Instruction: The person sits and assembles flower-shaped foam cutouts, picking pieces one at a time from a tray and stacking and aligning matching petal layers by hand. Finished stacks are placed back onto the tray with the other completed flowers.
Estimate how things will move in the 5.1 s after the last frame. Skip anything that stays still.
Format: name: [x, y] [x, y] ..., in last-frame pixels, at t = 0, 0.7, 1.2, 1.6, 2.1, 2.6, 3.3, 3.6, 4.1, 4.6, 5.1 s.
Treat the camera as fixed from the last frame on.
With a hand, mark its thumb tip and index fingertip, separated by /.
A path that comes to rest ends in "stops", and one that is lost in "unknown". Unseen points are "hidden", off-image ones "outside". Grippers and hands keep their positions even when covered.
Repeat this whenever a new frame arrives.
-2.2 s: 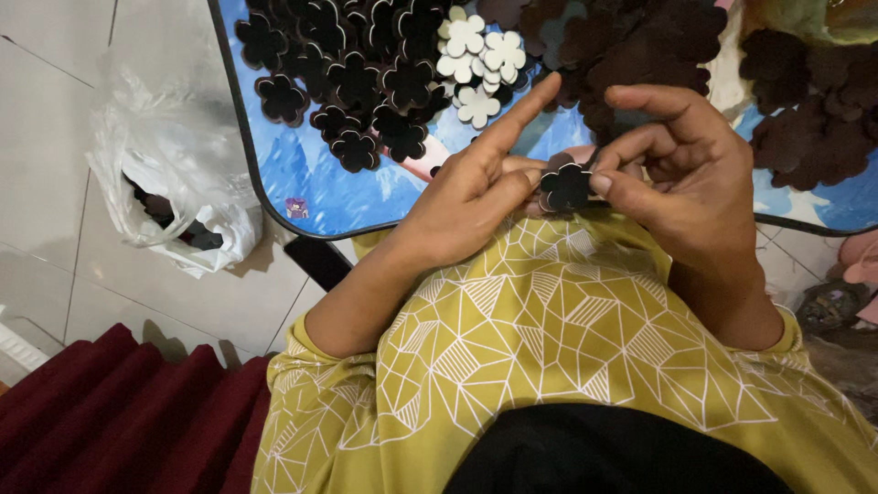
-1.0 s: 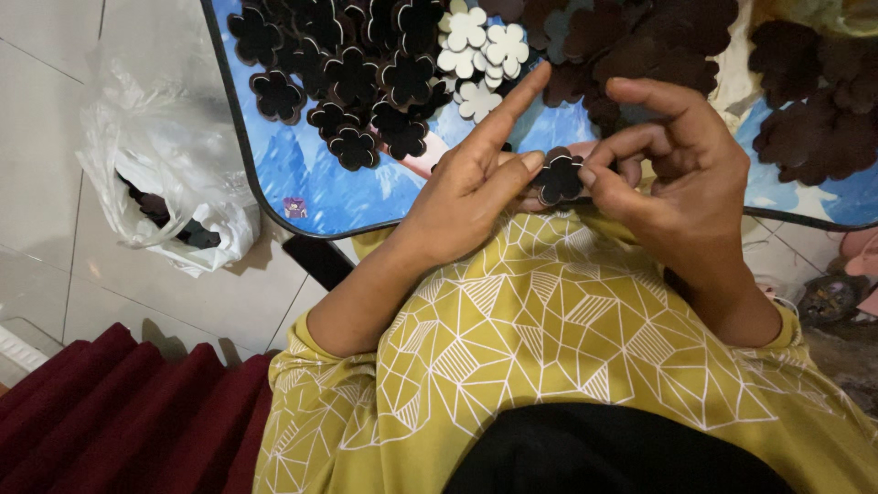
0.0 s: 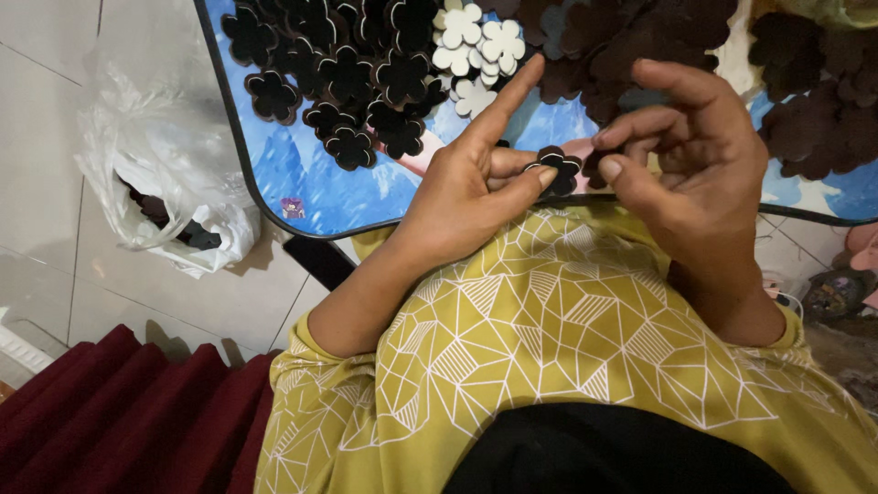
layered black and brown foam flower: [556, 172] [559, 182] [558, 167] [570, 159] [572, 177] [528, 164] hidden hidden hidden hidden hidden
left hand: [546, 180]/[527, 64] [555, 170]/[521, 50] [547, 170]/[511, 52] [552, 188]/[507, 49] [550, 194]/[508, 64] [509, 179]/[456, 62] [472, 198]/[469, 163] [486, 166]/[488, 135] [487, 145]/[491, 109] [497, 161]/[494, 112] [480, 174]/[467, 122]
right hand: [605, 160]/[643, 76] [588, 164]/[616, 84] [553, 199]/[578, 92] [577, 182]/[606, 84] [587, 190]/[633, 76] [594, 198]/[664, 48] [856, 76]/outside [809, 48]/outside [784, 45]/outside [789, 104]/outside [824, 194]/[816, 103]

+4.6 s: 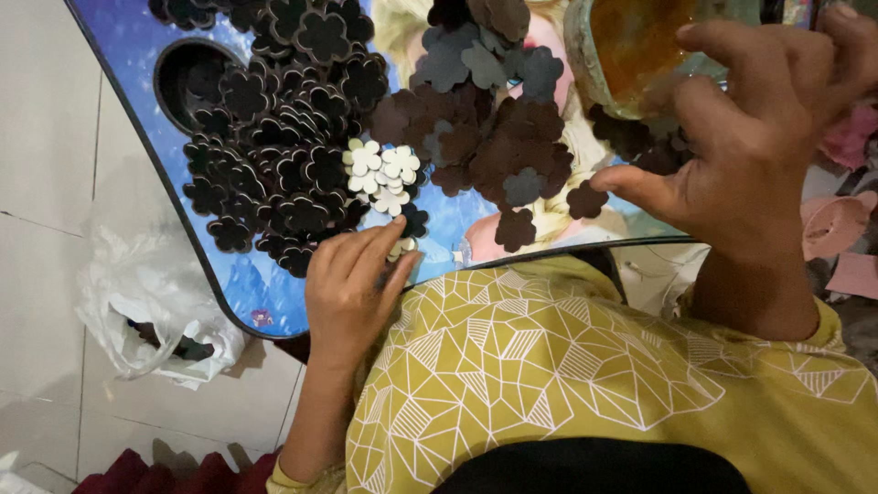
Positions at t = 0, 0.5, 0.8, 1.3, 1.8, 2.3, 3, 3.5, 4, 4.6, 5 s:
black and white foam flower cutout: hidden hidden [391, 249] [418, 263] [420, 273] [426, 279] [512, 260] [574, 214] [566, 226] [530, 268] [492, 301]
brown foam flower cutout: hidden hidden hidden hidden hidden hidden hidden hidden hidden [478, 274] [486, 299]
small black foam flower cutout: [413, 220] [413, 220] [429, 231] [422, 221] stops
left hand: [414, 254]/[398, 220] [402, 266]/[378, 233] [389, 264]/[377, 232] [406, 274]/[374, 221] [402, 282]/[361, 225] [406, 284]/[365, 223] [446, 258]/[439, 226] [488, 172]/[477, 149] [461, 203]/[456, 183] [465, 262]/[478, 244] [473, 286]/[481, 243]
right hand: [602, 183]/[685, 108] [632, 250]/[617, 181] [518, 289]/[498, 244] [460, 275]/[427, 277] [454, 286]/[416, 282] [463, 296]/[430, 292] [526, 259]/[546, 222] [596, 220]/[636, 180] [590, 227]/[625, 189] [554, 259]/[570, 209] [514, 290]/[513, 228]

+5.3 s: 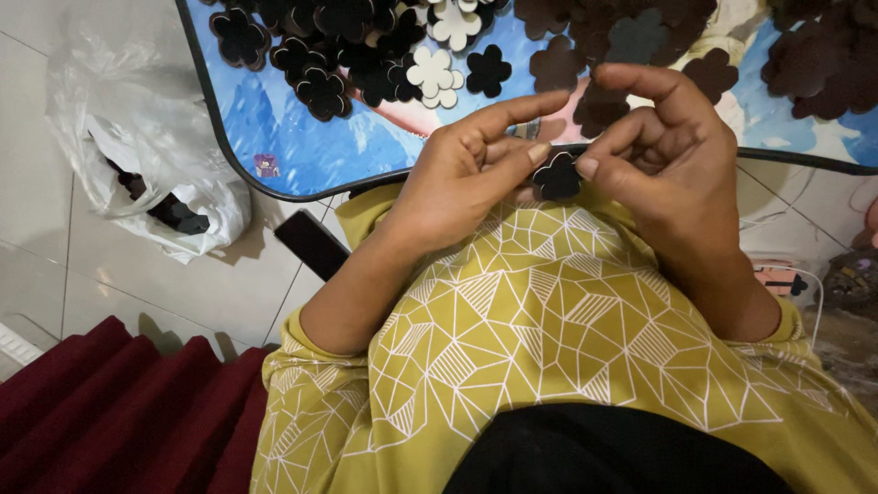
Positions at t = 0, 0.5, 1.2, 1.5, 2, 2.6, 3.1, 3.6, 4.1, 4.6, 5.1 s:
black and white foam flower cutout: [557, 176] [551, 172] [552, 169] [551, 166] [555, 165] [557, 164] [560, 165] [567, 159] [564, 159] [562, 153] [545, 153]
brown foam flower cutout: [550, 176] [546, 175] [551, 171] [550, 169] [553, 167] [555, 167] [558, 167] [566, 159] [562, 159] [561, 155] [545, 157]
left hand: [540, 152]/[560, 96] [533, 147]/[549, 93] [546, 174]/[544, 82] [543, 171]/[536, 77] [545, 169]/[538, 80] [548, 169]/[541, 82] [550, 171]/[543, 85] [555, 182]/[547, 79] [548, 162]/[525, 62] [521, 130]/[509, 52] [533, 155]/[503, 55]
right hand: [588, 164]/[609, 79] [582, 159]/[606, 82] [576, 163]/[613, 82] [576, 164]/[618, 78] [580, 178]/[611, 84] [579, 170]/[612, 84] [583, 169]/[615, 87] [597, 161]/[627, 81] [584, 174]/[607, 86] [585, 165]/[606, 78] [600, 144]/[619, 69]

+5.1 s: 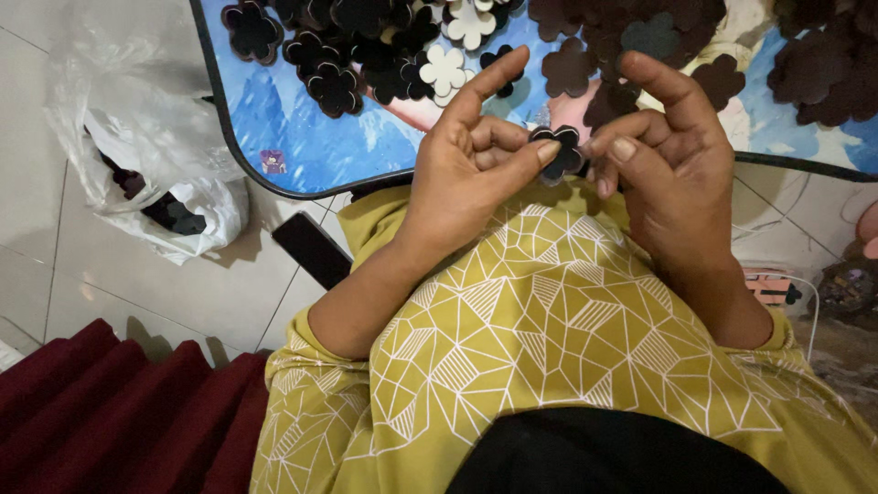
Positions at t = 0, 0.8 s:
black and white foam flower cutout: [558, 152] [551, 172]
brown foam flower cutout: [558, 156] [552, 175]
left hand: [547, 153]/[517, 54] [548, 198]/[527, 76]
right hand: [613, 144]/[632, 70] [575, 172]/[611, 78]

